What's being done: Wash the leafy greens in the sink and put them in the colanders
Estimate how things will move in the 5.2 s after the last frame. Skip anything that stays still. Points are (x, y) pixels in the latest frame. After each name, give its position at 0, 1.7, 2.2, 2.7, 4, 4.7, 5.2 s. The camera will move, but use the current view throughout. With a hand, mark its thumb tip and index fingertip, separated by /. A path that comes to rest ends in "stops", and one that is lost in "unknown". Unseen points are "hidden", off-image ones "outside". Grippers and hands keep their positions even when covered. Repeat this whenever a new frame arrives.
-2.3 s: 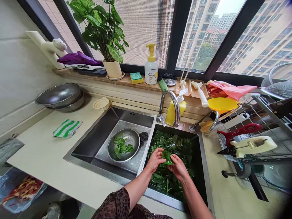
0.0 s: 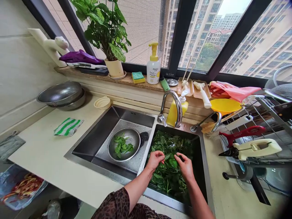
left hand: (167, 157)/(165, 157) outside (142, 162)/(144, 161) (164, 175)/(166, 175) unknown

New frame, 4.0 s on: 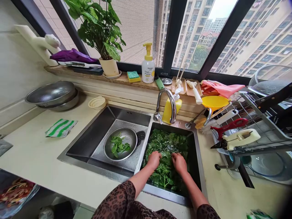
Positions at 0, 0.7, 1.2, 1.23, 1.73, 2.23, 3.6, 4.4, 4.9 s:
bunch of leafy greens: hidden (166, 158) (168, 155) (168, 154) (164, 153) (164, 159) (164, 161) (162, 150) (158, 152)
right hand: (172, 159)/(170, 158) (168, 159)/(169, 160) (174, 151)/(174, 150) (174, 151)/(174, 150) (169, 150)/(169, 156) (168, 163)/(167, 161) unknown

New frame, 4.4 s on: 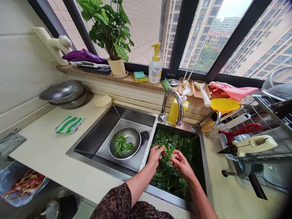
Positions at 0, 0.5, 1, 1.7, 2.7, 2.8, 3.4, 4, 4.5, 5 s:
bunch of leafy greens: (167, 151) (163, 154) (165, 144) (128, 144) (124, 144) (124, 144) (124, 144) hidden hidden hidden
bunch of leafy greens: hidden hidden hidden hidden (164, 152) (164, 153) (159, 157) (167, 163) (167, 152) (167, 166)
left hand: (165, 146)/(164, 147) (164, 148)/(163, 151) (167, 146)/(163, 141) (136, 136)/(134, 131) (167, 157)/(166, 156) (166, 157)/(165, 155) (161, 151)/(161, 156) (166, 174)/(168, 174) (167, 156)/(167, 157) (167, 166)/(167, 164)
right hand: (173, 158)/(173, 153) (179, 161)/(176, 159) (172, 154)/(172, 152) (169, 158)/(169, 161) (168, 163)/(168, 158) (168, 162)/(168, 159) (175, 160)/(173, 159) (170, 170)/(174, 171) (172, 154)/(169, 157) (177, 165)/(175, 166)

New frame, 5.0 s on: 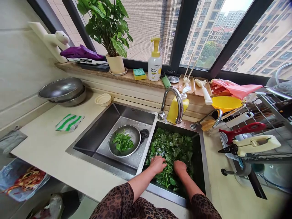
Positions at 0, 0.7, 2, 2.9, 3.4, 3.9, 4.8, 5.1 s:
bunch of leafy greens: (166, 164) (157, 153) (158, 149) (156, 150) stops
left hand: (166, 165)/(166, 163) (162, 150)/(161, 154) (165, 153)/(163, 153) (162, 150)/(160, 153) (162, 150)/(163, 153) (161, 149)/(162, 153) (164, 152)/(163, 149) (163, 152)/(162, 150)
right hand: (176, 164)/(175, 164) (168, 165)/(169, 165) (174, 153)/(174, 151) (167, 167)/(168, 167) (177, 151)/(175, 150) (172, 159)/(171, 162) (170, 153)/(169, 154) (183, 149)/(183, 149)

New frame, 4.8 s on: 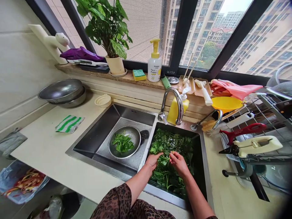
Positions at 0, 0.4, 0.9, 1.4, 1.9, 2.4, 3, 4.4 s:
bunch of leafy greens: (156, 150) (156, 149) (156, 150) (157, 150) (160, 158) (145, 152) (125, 145) (124, 142)
left hand: (164, 153)/(163, 150) (164, 153)/(162, 151) (164, 154)/(162, 150) (165, 155)/(162, 154) (164, 161)/(164, 162) unknown
right hand: (170, 154)/(170, 155) (183, 150)/(183, 150) (170, 157)/(170, 157) (171, 161)/(170, 162) (174, 158)/(174, 160) (170, 161)/(169, 157) (172, 161)/(171, 161) (174, 157)/(173, 160)

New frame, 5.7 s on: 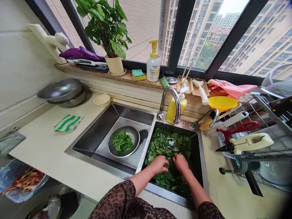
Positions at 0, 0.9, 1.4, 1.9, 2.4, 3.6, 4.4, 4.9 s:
bunch of leafy greens: (170, 163) (171, 154) (168, 154) (165, 166) (167, 163) (171, 154) (154, 145) (122, 141)
left hand: (166, 170)/(167, 166) (164, 154)/(165, 148) (161, 149)/(162, 148) (159, 166)/(161, 167) (164, 162)/(165, 164) (170, 153)/(172, 151) (155, 145)/(157, 142) (126, 139)/(125, 130)
right hand: (175, 157)/(173, 158) (174, 151)/(173, 151) (173, 151)/(173, 153) (169, 166)/(167, 167) (171, 162)/(169, 162) (169, 158)/(168, 159) (170, 149)/(167, 145) (162, 162)/(160, 158)

